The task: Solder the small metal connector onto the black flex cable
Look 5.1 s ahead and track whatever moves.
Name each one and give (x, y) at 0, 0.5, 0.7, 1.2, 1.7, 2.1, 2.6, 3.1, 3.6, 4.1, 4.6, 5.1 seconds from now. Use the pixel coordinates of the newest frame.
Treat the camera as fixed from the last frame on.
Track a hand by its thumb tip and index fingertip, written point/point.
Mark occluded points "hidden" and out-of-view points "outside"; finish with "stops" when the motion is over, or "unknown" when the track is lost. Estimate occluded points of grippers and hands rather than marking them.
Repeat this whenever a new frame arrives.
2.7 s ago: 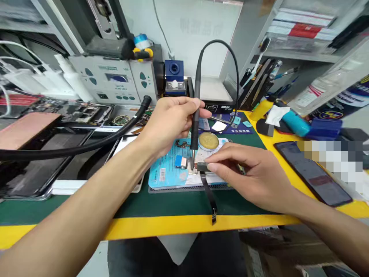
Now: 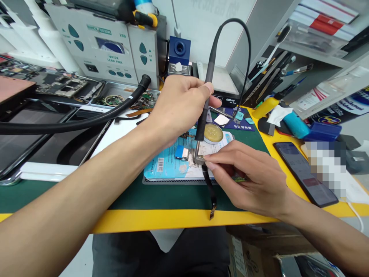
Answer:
left hand: (213, 86)/(219, 101) (212, 85)/(219, 101) (212, 87)/(220, 100) (212, 88)/(218, 101) (212, 91)/(218, 100) (213, 88)/(217, 105) (212, 88)/(218, 104) (213, 87)/(218, 105) (212, 88)/(214, 106) (209, 91)/(215, 106) (209, 92)/(216, 104) (210, 91)/(215, 107)

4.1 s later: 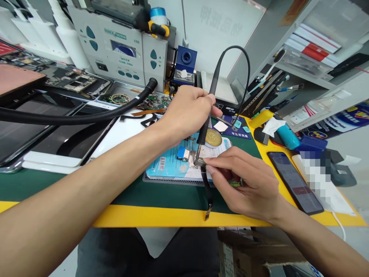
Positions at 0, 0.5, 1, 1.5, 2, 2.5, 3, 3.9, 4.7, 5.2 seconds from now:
left hand: (213, 99)/(217, 113) (212, 100)/(218, 111) (213, 99)/(217, 114) (213, 97)/(217, 112) (212, 99)/(219, 111) (214, 101)/(222, 113) (224, 104)/(221, 111) (216, 103)/(217, 110) stops

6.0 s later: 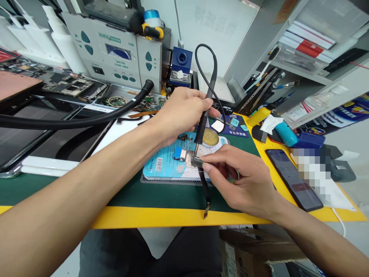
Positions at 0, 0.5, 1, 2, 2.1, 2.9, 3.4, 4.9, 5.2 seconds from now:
left hand: (208, 104)/(213, 110) (208, 103)/(214, 111) (209, 102)/(216, 113) (211, 103)/(213, 110) (211, 103)/(213, 111) (211, 103)/(209, 108) (213, 104)/(210, 105) stops
right hand: (210, 166)/(201, 165) (210, 166)/(201, 165) (207, 174)/(203, 174) (207, 174)/(201, 173) (206, 175)/(201, 175) (209, 167)/(198, 167) stops

